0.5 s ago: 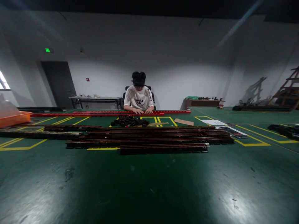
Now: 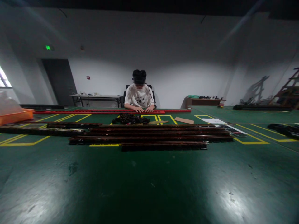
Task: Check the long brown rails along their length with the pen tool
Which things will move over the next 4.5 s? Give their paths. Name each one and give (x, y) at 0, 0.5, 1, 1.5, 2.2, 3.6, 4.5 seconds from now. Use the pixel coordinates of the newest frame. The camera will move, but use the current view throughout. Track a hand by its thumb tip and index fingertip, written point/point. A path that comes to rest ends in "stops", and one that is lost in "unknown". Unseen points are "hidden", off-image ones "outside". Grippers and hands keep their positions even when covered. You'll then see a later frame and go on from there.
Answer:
short brown rail: (164, 147) (164, 147) (163, 147) (165, 150) (170, 150) (178, 152) (175, 147)
translucent pen tool: hidden (208, 140) (177, 143) (179, 146) (173, 146) (154, 154) (157, 145)

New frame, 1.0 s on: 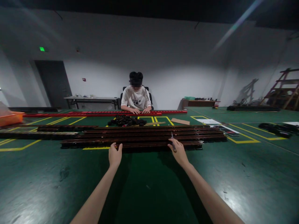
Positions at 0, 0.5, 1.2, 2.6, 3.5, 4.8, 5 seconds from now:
short brown rail: (160, 149) (162, 151) (166, 152) (174, 153) (172, 149) stops
translucent pen tool: (173, 144) (175, 148) (168, 147) (150, 155) (153, 146) (144, 148) (146, 148)
left hand: (121, 143)/(117, 143) (122, 147)/(120, 148) (122, 149)/(124, 148) (126, 150)/(130, 152) (126, 145)/(130, 145) stops
right hand: (169, 143)/(168, 140) (171, 147)/(170, 146) (162, 141)/(161, 142) (147, 150)/(146, 151) (145, 140)/(142, 138) (134, 147)/(134, 150) (136, 147)/(136, 149)

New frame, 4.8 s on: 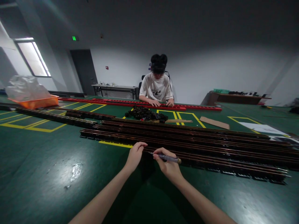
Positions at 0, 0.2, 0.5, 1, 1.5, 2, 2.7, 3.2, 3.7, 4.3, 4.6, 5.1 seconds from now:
translucent pen tool: (167, 157) (170, 158) (167, 158) (170, 156) (170, 156) (170, 155) (176, 157) (179, 158) (181, 158) stops
left hand: (142, 146)/(147, 146) (142, 146)/(147, 146) (142, 146)/(147, 146) (142, 145)/(147, 145) (142, 145)/(147, 145) (141, 145)/(147, 146) (148, 153)/(152, 145) stops
right hand: (154, 154)/(153, 156) (156, 153)/(156, 156) (156, 154)/(155, 156) (157, 152)/(158, 156) (157, 152)/(158, 156) (158, 152)/(158, 155) (163, 154)/(162, 156) (165, 154)/(165, 157) stops

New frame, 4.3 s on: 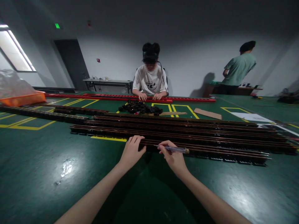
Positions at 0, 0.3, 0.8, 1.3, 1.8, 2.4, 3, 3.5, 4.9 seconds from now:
short brown rail: (195, 152) (195, 152) (195, 153) (194, 152) (193, 152) (192, 151) (189, 151) (187, 151) (186, 151)
left hand: (144, 145)/(144, 139) (144, 145)/(145, 139) (144, 145)/(145, 139) (144, 145)/(145, 139) (143, 145)/(145, 139) (142, 144)/(144, 138) (137, 144)/(143, 137) (140, 146)/(146, 137) (146, 146)/(145, 139)

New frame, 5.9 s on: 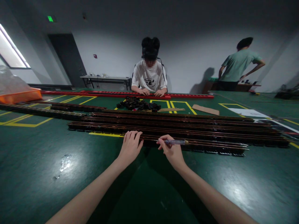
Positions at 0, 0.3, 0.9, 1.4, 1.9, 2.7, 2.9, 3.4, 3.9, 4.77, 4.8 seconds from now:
short brown rail: (181, 145) (180, 145) (176, 144) (175, 144) (174, 144) (174, 144) stops
left hand: (141, 140)/(142, 134) (140, 139)/(142, 133) (134, 140)/(141, 133) (131, 141)/(141, 133) (135, 140)/(141, 133) (144, 142)/(141, 133) stops

